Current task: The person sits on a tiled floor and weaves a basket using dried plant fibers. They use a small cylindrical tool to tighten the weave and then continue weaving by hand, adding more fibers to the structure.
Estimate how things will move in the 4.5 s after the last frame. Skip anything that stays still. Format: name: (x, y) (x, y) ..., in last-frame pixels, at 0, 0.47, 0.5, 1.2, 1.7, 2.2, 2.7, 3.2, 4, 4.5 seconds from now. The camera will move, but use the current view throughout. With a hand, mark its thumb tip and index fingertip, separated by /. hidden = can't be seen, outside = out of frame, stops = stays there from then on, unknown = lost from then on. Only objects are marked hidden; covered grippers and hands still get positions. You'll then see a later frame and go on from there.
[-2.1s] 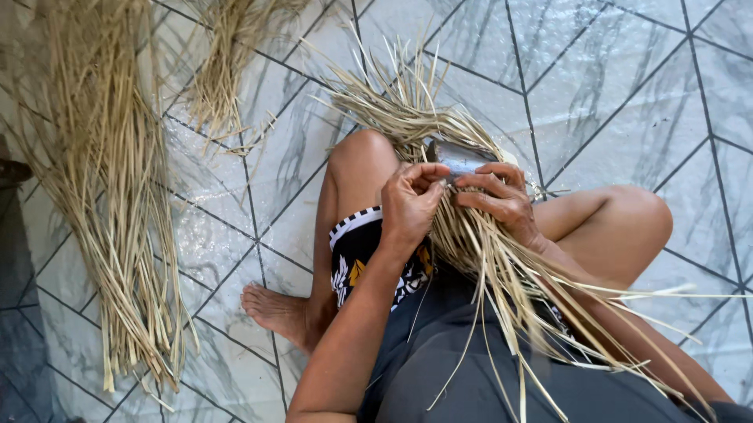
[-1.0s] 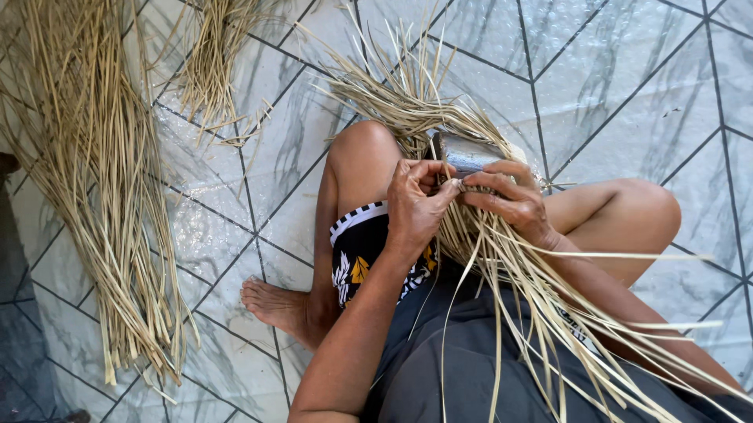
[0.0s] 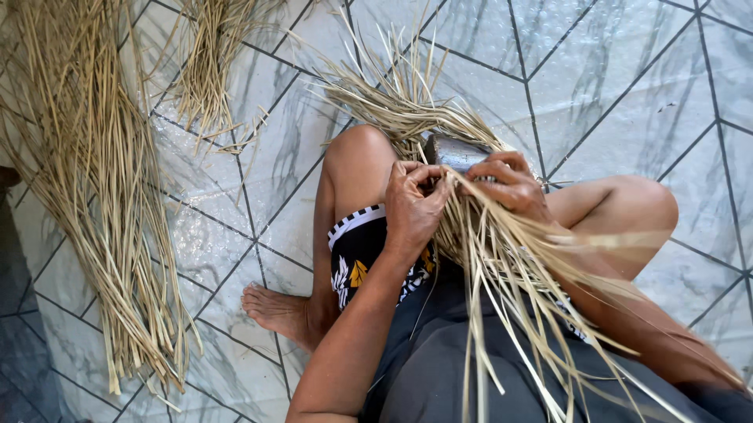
partly woven straw basket on a metal form: (468, 186) (468, 187) (468, 189) (468, 189) (471, 194) (472, 196) (478, 192) stops
left hand: (447, 183)/(446, 173) (449, 183)/(446, 160) (450, 184)/(448, 163) (456, 178)/(452, 173) (459, 180)/(457, 168) (465, 178)/(460, 173) (468, 183)/(463, 177) (468, 182)/(464, 170) (475, 176)/(461, 174) (477, 170)/(465, 164)
right hand: (466, 206)/(466, 187) (457, 166)/(458, 149) (454, 158)/(456, 141) (476, 209)/(465, 184) (452, 153)/(453, 147) (484, 210)/(475, 196) (460, 160)/(470, 141) (513, 177)/(522, 188) (471, 152)/(469, 140) (489, 186)/(483, 171)

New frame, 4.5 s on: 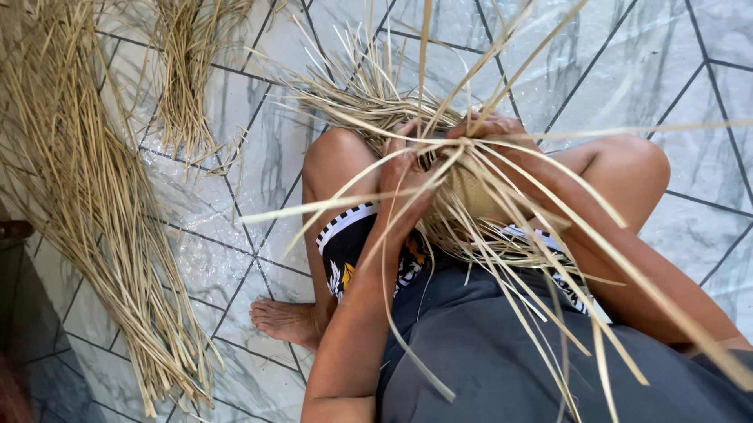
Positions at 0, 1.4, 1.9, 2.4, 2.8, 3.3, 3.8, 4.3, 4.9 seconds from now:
left hand: (449, 155)/(438, 150) (451, 155)/(446, 145) (452, 151)/(448, 151) (459, 153)/(449, 147) (454, 153)/(450, 142) (458, 149)/(456, 142) (464, 147)/(455, 140) (456, 146)/(452, 146) (459, 153)/(454, 139)
right hand: (470, 167)/(462, 153) (463, 152)/(452, 141) (490, 156)/(476, 152) (440, 130)/(443, 117) (465, 142)/(462, 137) (477, 145)/(473, 145) (473, 138)/(467, 136) (484, 153)/(481, 148) (462, 134)/(463, 127)

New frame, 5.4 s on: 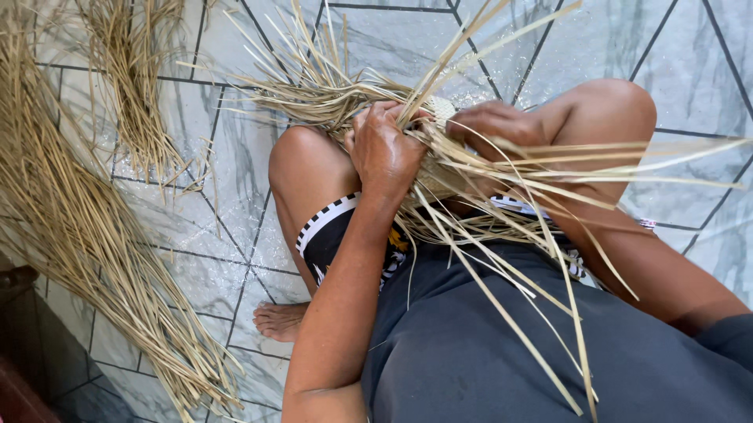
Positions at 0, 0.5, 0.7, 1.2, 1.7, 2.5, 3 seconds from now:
partly woven straw basket on a metal form: (429, 150) (430, 147) (427, 147) (419, 156) (407, 146) (403, 150) (399, 154)
left hand: (427, 122)/(423, 118) (430, 106)/(423, 107) (415, 96)/(420, 108) (288, 17)/(295, 35) (326, 72)/(281, 94) (471, 176)/(478, 147) (469, 176)/(477, 154)
right hand: (461, 139)/(449, 132) (476, 111)/(466, 88) (427, 168)/(419, 149) (544, 240)/(551, 267) (711, 155)/(707, 163) (430, 109)/(431, 106) (435, 113)/(436, 113)

